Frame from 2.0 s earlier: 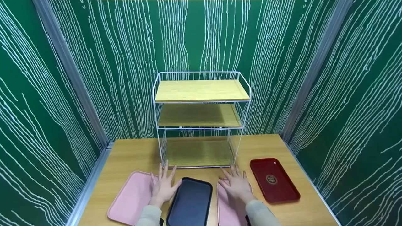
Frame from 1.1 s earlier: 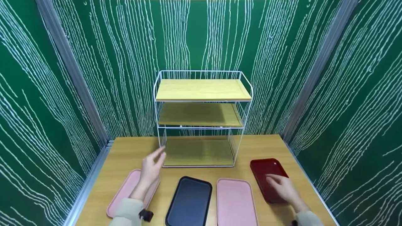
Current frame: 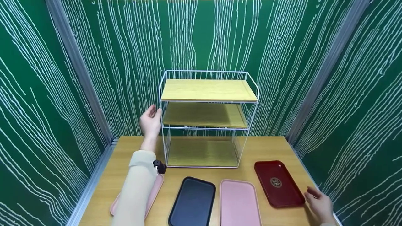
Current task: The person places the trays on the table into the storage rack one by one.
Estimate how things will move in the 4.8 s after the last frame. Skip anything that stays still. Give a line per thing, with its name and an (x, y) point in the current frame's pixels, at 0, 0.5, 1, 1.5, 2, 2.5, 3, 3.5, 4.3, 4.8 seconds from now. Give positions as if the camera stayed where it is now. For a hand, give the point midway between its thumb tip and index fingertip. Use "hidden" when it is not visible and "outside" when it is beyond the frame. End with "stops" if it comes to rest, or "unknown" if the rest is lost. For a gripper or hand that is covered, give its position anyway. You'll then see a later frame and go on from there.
red tray with gold emblem: (278, 183) (278, 183) (277, 184) (277, 183) (278, 183) (278, 183) (278, 183) (278, 183) (282, 166) (285, 149)
right hand: (314, 188) (313, 192) (310, 194) (309, 196) (310, 197) (311, 198) (311, 198) (310, 197) (310, 184) (311, 169)

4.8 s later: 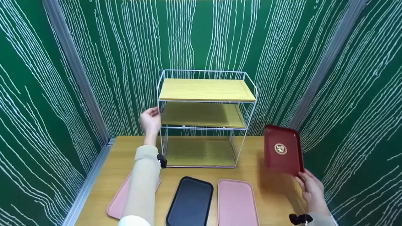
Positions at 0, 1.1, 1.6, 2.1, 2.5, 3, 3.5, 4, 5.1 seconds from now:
red tray with gold emblem: (282, 149) (283, 121) (279, 112) (265, 105) (245, 101) (228, 99) (230, 97) stops
right hand: (308, 169) (306, 145) (303, 137) (290, 130) (272, 126) (259, 121) (259, 115) (260, 109) (256, 106)

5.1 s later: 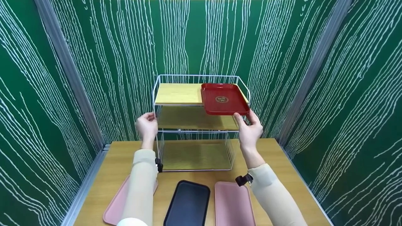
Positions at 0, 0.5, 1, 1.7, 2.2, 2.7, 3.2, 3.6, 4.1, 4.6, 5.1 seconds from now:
right hand: (249, 108) (245, 105) (245, 103) (245, 103) (246, 104) (248, 124) (243, 153) (242, 173) (256, 187) (262, 202) (259, 208)

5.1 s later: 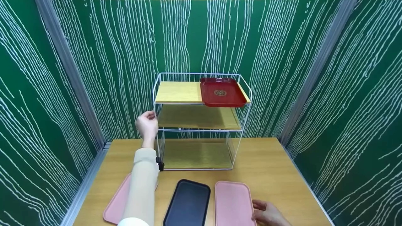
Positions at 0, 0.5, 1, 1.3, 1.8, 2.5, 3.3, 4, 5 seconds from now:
pink rectangular tray: (235, 206) (235, 206) (235, 206) (235, 205) (235, 205) (235, 203) (238, 199) (237, 188) (232, 173)
right hand: (260, 208) (259, 209) (260, 209) (260, 207) (261, 207) (262, 205) (264, 200) (265, 189) (259, 174)

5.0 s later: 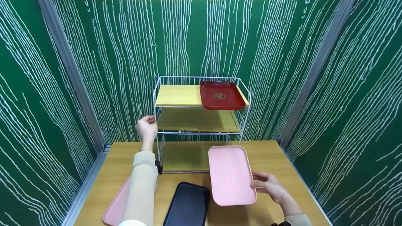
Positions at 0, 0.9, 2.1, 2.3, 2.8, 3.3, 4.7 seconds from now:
pink rectangular tray: (231, 175) (223, 153) (218, 133) (217, 132) (217, 131) (217, 130) (217, 124)
right hand: (259, 176) (251, 156) (245, 136) (243, 135) (244, 133) (247, 133) (242, 136)

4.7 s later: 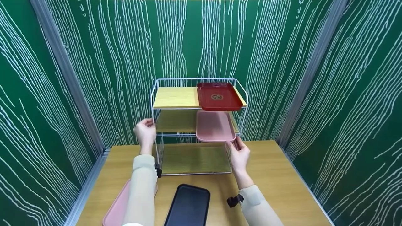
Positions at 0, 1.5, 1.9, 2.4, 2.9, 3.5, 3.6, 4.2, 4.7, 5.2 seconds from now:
left hand: (162, 121) (162, 120) (162, 120) (162, 120) (162, 120) (162, 120) (162, 120) (162, 120) (162, 122) (167, 152)
right hand: (240, 137) (238, 133) (238, 132) (248, 130) (252, 117) (248, 119) (247, 119) (247, 122) stops

